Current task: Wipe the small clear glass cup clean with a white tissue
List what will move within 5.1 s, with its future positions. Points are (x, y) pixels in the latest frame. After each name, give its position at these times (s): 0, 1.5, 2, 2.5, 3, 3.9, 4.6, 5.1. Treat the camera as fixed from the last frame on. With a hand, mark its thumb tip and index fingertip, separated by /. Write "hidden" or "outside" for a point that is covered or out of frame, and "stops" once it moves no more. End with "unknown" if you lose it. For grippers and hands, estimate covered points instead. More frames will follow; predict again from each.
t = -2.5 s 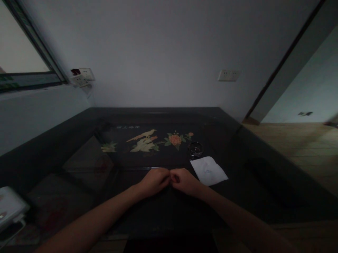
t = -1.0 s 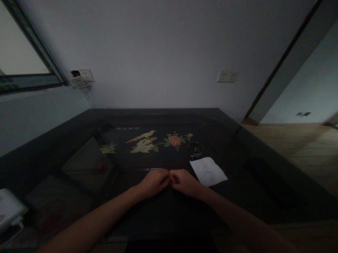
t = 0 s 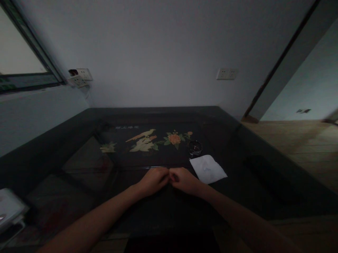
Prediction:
small clear glass cup: (195, 148) (195, 148) (195, 148) (195, 148) (195, 148) (168, 150) (137, 153) (138, 153)
white tissue: (208, 169) (208, 169) (208, 169) (204, 174) (205, 171) (205, 170) (155, 184) (130, 183)
left hand: (168, 178)/(170, 180) (168, 178)/(171, 180) (168, 179)/(169, 183) (176, 179)/(181, 178) (200, 156)/(193, 139) (172, 155)/(167, 138) (142, 156)/(137, 142) (142, 156)/(138, 142)
right hand: (174, 183)/(174, 182) (174, 184)/(174, 183) (174, 192)/(172, 188) (195, 165)/(193, 165) (200, 171)/(196, 165) (207, 173)/(202, 163) (162, 203)/(157, 183) (132, 198)/(130, 183)

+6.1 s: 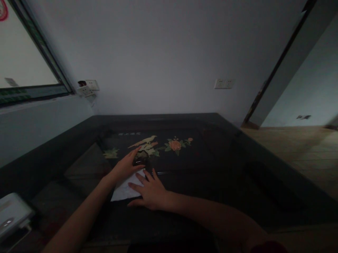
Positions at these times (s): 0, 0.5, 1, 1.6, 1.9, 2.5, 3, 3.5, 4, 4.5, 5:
left hand: (142, 165)/(141, 146) (142, 165)/(140, 147) (142, 164)/(141, 148) (177, 197)/(173, 204) (175, 202)/(171, 206) (175, 204)/(171, 208) (174, 201)/(172, 206) stops
right hand: (126, 208)/(129, 184) (127, 207)/(129, 183) (132, 202)/(130, 188) (176, 182)/(176, 186) (175, 188)/(178, 191) stops

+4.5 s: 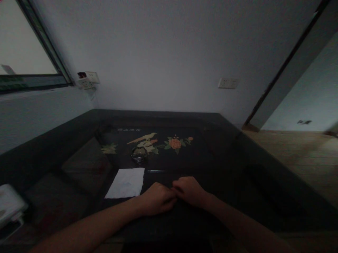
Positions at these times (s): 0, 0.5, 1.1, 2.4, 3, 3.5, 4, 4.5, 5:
left hand: (172, 201)/(170, 205) (173, 201)/(171, 204) (172, 201)/(170, 204) (172, 201)/(171, 204) (173, 200)/(171, 204) (172, 201)/(171, 204) (173, 200)/(171, 204) (173, 200)/(170, 204) (135, 152)/(138, 148)
right hand: (173, 190)/(176, 192) (173, 189)/(176, 192) (172, 189)/(175, 191) (172, 189)/(175, 191) (172, 188)/(175, 190) (172, 188)/(175, 191) (171, 188)/(175, 190) (170, 185)/(175, 189) (169, 170)/(166, 165)

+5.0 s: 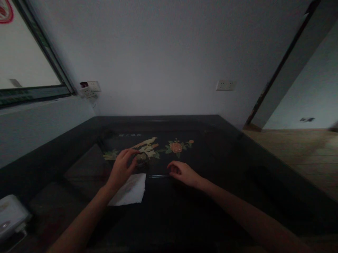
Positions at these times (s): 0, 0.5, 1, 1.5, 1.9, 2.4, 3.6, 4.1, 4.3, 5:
small clear glass cup: (142, 160) (141, 160) (139, 161) (160, 160) (181, 161) (184, 163) (184, 163) (182, 162) (182, 162) (181, 160)
white tissue: (130, 190) (130, 190) (129, 191) (135, 189) (141, 184) (144, 185) (162, 183) (162, 182) (163, 179) (150, 153)
left hand: (136, 158)/(139, 154) (124, 161)/(127, 158) (134, 174)/(131, 174) (143, 182)/(140, 181) (168, 185)/(167, 183) (142, 178)/(144, 172) (164, 191)/(172, 182) (161, 196)/(173, 180) (160, 191)/(174, 179) (145, 151)/(146, 158)
right hand: (170, 175)/(168, 169) (139, 168)/(141, 152) (137, 170)/(142, 152) (156, 169)/(160, 152) (177, 170)/(181, 154) (182, 173)/(183, 153) (182, 173)/(183, 154) (179, 173)/(182, 154) stops

